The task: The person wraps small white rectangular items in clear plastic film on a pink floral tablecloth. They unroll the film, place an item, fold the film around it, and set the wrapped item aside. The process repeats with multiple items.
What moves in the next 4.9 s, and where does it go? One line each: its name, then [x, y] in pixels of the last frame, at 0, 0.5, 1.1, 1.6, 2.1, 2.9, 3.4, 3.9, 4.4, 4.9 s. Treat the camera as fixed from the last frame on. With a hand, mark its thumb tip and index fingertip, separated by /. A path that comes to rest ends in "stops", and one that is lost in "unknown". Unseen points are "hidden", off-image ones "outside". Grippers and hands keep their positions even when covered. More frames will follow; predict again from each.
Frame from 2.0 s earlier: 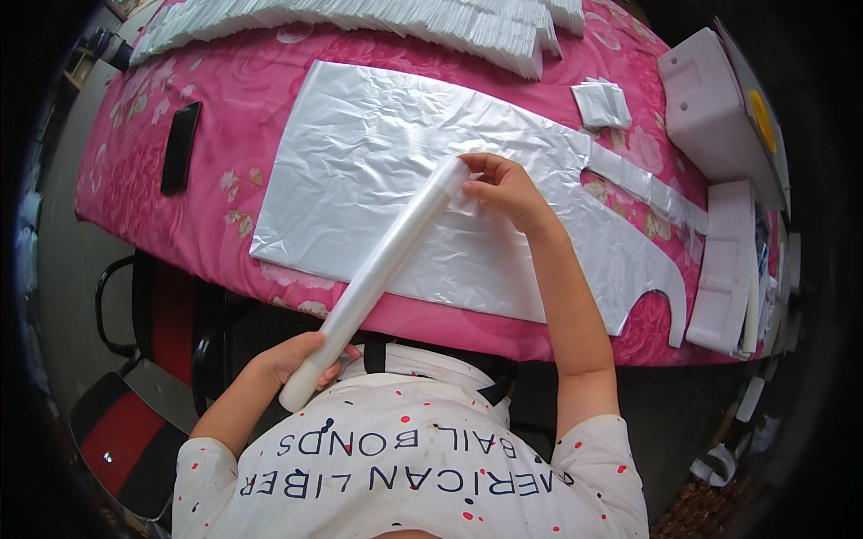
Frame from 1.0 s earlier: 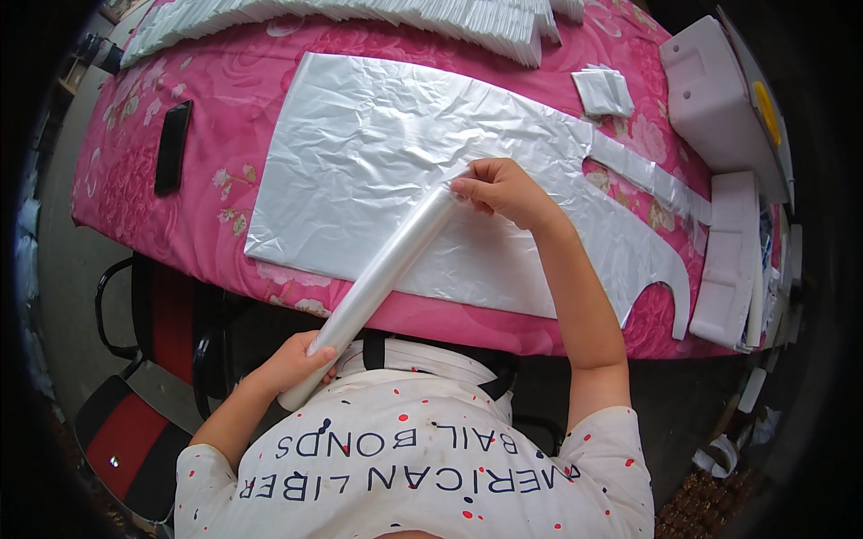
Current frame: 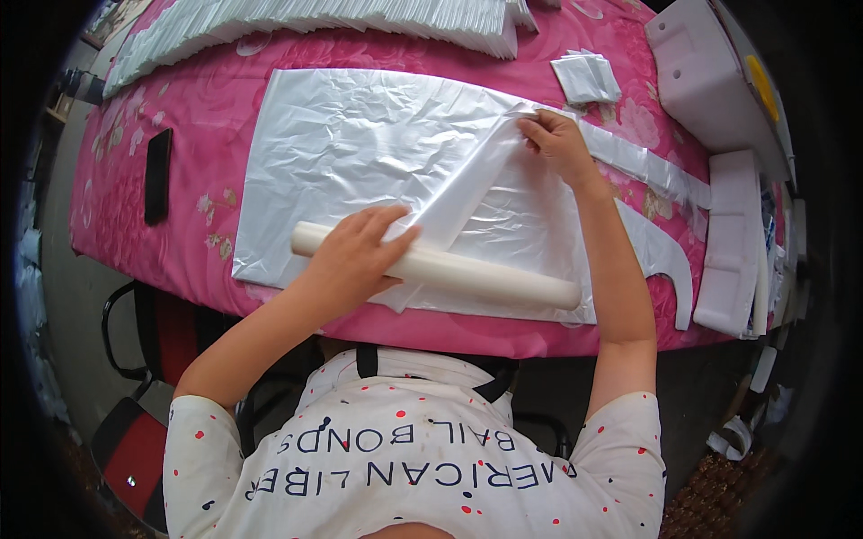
white plastic pipe: [434, 268] [456, 256] [518, 224] [469, 262] [474, 120] [467, 138] stops
translucent plastic apron: [456, 206] [461, 192] [439, 203] [445, 199] [438, 217] [434, 245] [436, 200] [441, 197] [442, 197] [426, 263]
left hand: [404, 266]/[417, 232] [409, 351]/[430, 291] [429, 359]/[439, 299] [434, 352]/[449, 291] [440, 354]/[456, 303] [414, 348]/[426, 263] [379, 212]/[397, 191] [439, 276]/[435, 216] [420, 236]/[437, 204] [397, 308]/[425, 284]
right hand: [520, 122]/[516, 128] [508, 120]/[507, 122] [512, 234]/[519, 197] [475, 275]/[459, 243] [461, 129]/[452, 97] [455, 269]/[436, 250] [454, 225]/[458, 238] [452, 235]/[463, 228] [474, 216]/[446, 195] [447, 290]/[432, 280]

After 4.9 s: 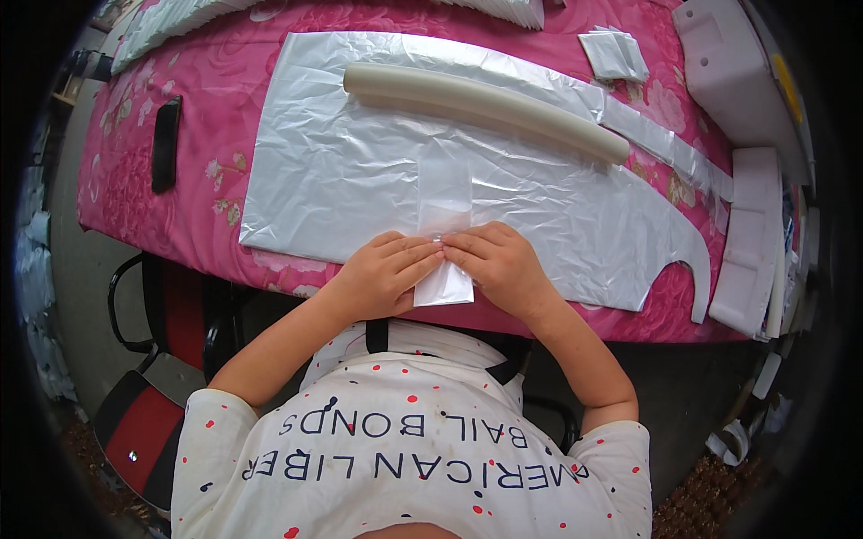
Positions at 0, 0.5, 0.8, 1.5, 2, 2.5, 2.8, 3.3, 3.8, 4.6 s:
translucent plastic apron: [444, 232] [444, 227] [452, 231] [451, 217] [451, 197] [458, 198] [460, 200] [433, 248] [429, 249] [511, 131]
left hand: [411, 278]/[443, 254] [412, 264]/[440, 247] [422, 271]/[439, 257] [415, 245]/[431, 218] [418, 211]/[409, 159] [484, 250]/[464, 166] [483, 245]/[461, 164] [430, 314]/[425, 220] [429, 313]/[421, 224] [376, 293]/[375, 221]
right hand: [465, 262]/[450, 250] [472, 255]/[465, 241] [471, 265]/[463, 250] [476, 240]/[472, 229] [475, 201]/[478, 222] [476, 200]/[478, 222] [476, 215]/[483, 219] [444, 288]/[455, 236] [429, 280]/[451, 221] [547, 158]/[555, 144]

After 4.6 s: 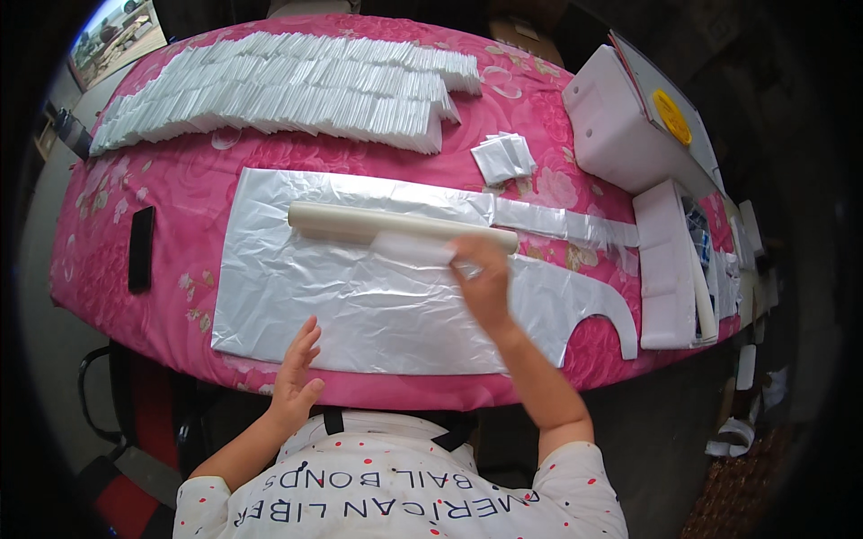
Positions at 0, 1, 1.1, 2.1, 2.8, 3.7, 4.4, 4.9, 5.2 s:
white plastic pipe: [402, 229] [389, 279] [394, 279] [461, 295] [461, 295] [461, 295] [470, 310] stops
translucent plastic apron: [414, 249] [480, 160] stops
translucent plastic apron: [402, 279] [402, 279] [402, 279] [475, 313] [389, 314] [413, 302] [399, 299] [402, 292] [403, 293]
left hand: [325, 385]/[318, 331] [407, 358]/[402, 298] [414, 357]/[408, 296] [459, 351]/[461, 329] [372, 352]/[368, 355] [281, 293]/[286, 305] [247, 262]/[250, 243] [446, 332]/[453, 289] [442, 333]/[446, 290]
right hand: [445, 264]/[448, 253] [438, 363]/[440, 324] [436, 370]/[436, 331] [450, 370]/[455, 351] [383, 393]/[397, 362] [627, 339]/[629, 336] [450, 415]/[462, 415] [449, 418]/[460, 419] [458, 340]/[473, 356]

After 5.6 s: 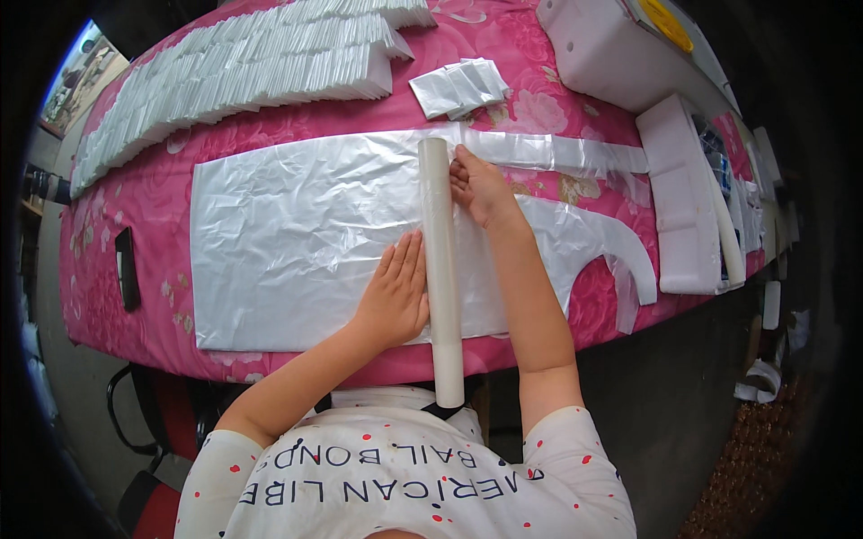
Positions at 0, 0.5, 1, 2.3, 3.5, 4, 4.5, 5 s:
white plastic pipe: [441, 267] [441, 267] [441, 267] [441, 267] [256, 281] [211, 279] [210, 268] [229, 248]
translucent plastic apron: [391, 245] [395, 245] [364, 233] [367, 250] [252, 258] [209, 251] [205, 236] [228, 218]
left hand: [424, 294]/[421, 244] [426, 296]/[423, 245] [425, 291]/[424, 245] [374, 205]/[374, 174] [207, 366]/[211, 344] [253, 382]/[234, 351] [228, 403]/[257, 363] [229, 353]/[283, 354]
right hand: [462, 144]/[444, 157] [662, 156]/[661, 146] [238, 218]/[245, 226] [645, 134]/[622, 122] [257, 309]/[231, 278] [194, 272]/[221, 229] [231, 313]/[224, 288] [242, 356]/[237, 332]

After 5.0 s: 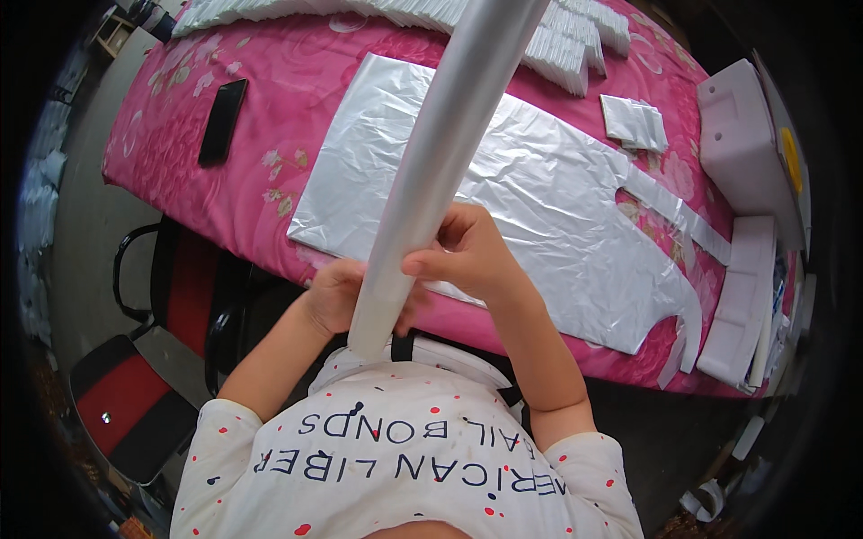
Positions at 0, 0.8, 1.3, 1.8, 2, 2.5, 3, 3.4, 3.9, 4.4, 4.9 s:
white plastic pipe: [438, 148] [419, 264] [391, 309] [468, 261] [485, 234] [485, 234] [615, 209] [490, 249] [538, 147] stops
translucent plastic apron: [450, 119] [445, 237] [534, 218] [512, 220] [508, 212] [505, 209] [506, 211] [502, 226] [499, 235] [499, 247] [508, 250]
left hand: [359, 256]/[422, 281] [369, 326]/[370, 329] [349, 355]/[351, 351] [427, 275]/[432, 233] [462, 304]/[487, 258] [466, 349]/[487, 290] [456, 346]/[490, 288] [458, 335]/[489, 313] [447, 338]/[485, 317] [445, 347]/[476, 314] [484, 294]/[495, 228]
right hand: [403, 267]/[396, 237] [516, 171]/[509, 173] [613, 160]/[611, 171] [575, 148]/[577, 157] [561, 141]/[562, 149] [507, 249]/[515, 211] [616, 241]/[631, 215] [518, 272]/[513, 237] [556, 173]/[558, 139] [502, 288]/[489, 261] [513, 276]/[509, 259]

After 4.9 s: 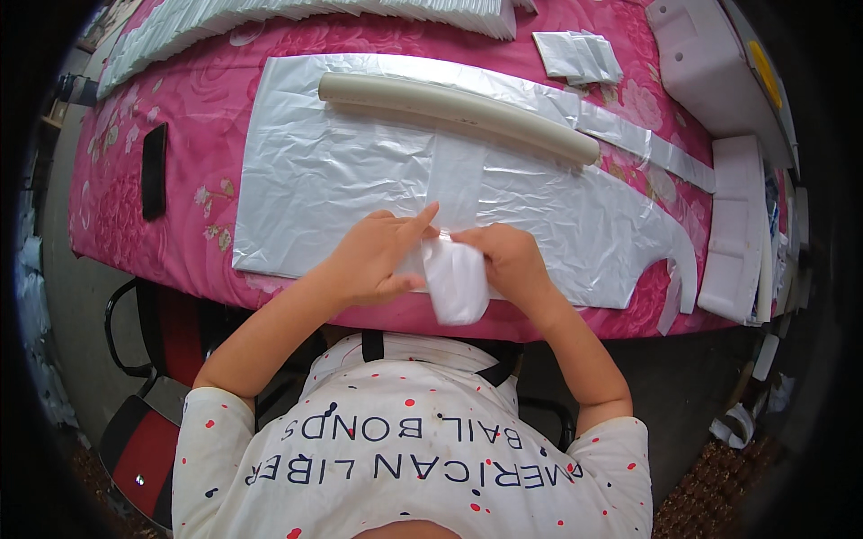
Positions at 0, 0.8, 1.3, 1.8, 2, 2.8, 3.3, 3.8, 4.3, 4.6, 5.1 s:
translucent plastic apron: [454, 229] [461, 206] [455, 234] [456, 227] [457, 190] [462, 187] [461, 192] [450, 250] [453, 249] [451, 245] [448, 216]
left hand: [431, 288]/[435, 208] [437, 253]/[423, 191] [429, 273]/[445, 264] [423, 255]/[440, 239] [438, 223]/[433, 186] [459, 253]/[457, 195] [434, 245]/[455, 212] [417, 286]/[442, 263] [423, 286]/[444, 270] [419, 281]/[442, 265] [425, 230]/[412, 183]
right hand: [468, 254]/[460, 237] [471, 255]/[471, 236] [470, 264]/[454, 245] [471, 247]/[471, 239] [472, 221]/[474, 234] [478, 229]/[490, 189] [489, 226]/[472, 206] [473, 278]/[462, 263] [477, 274]/[471, 258] [476, 280]/[468, 264] [471, 224]/[475, 240]

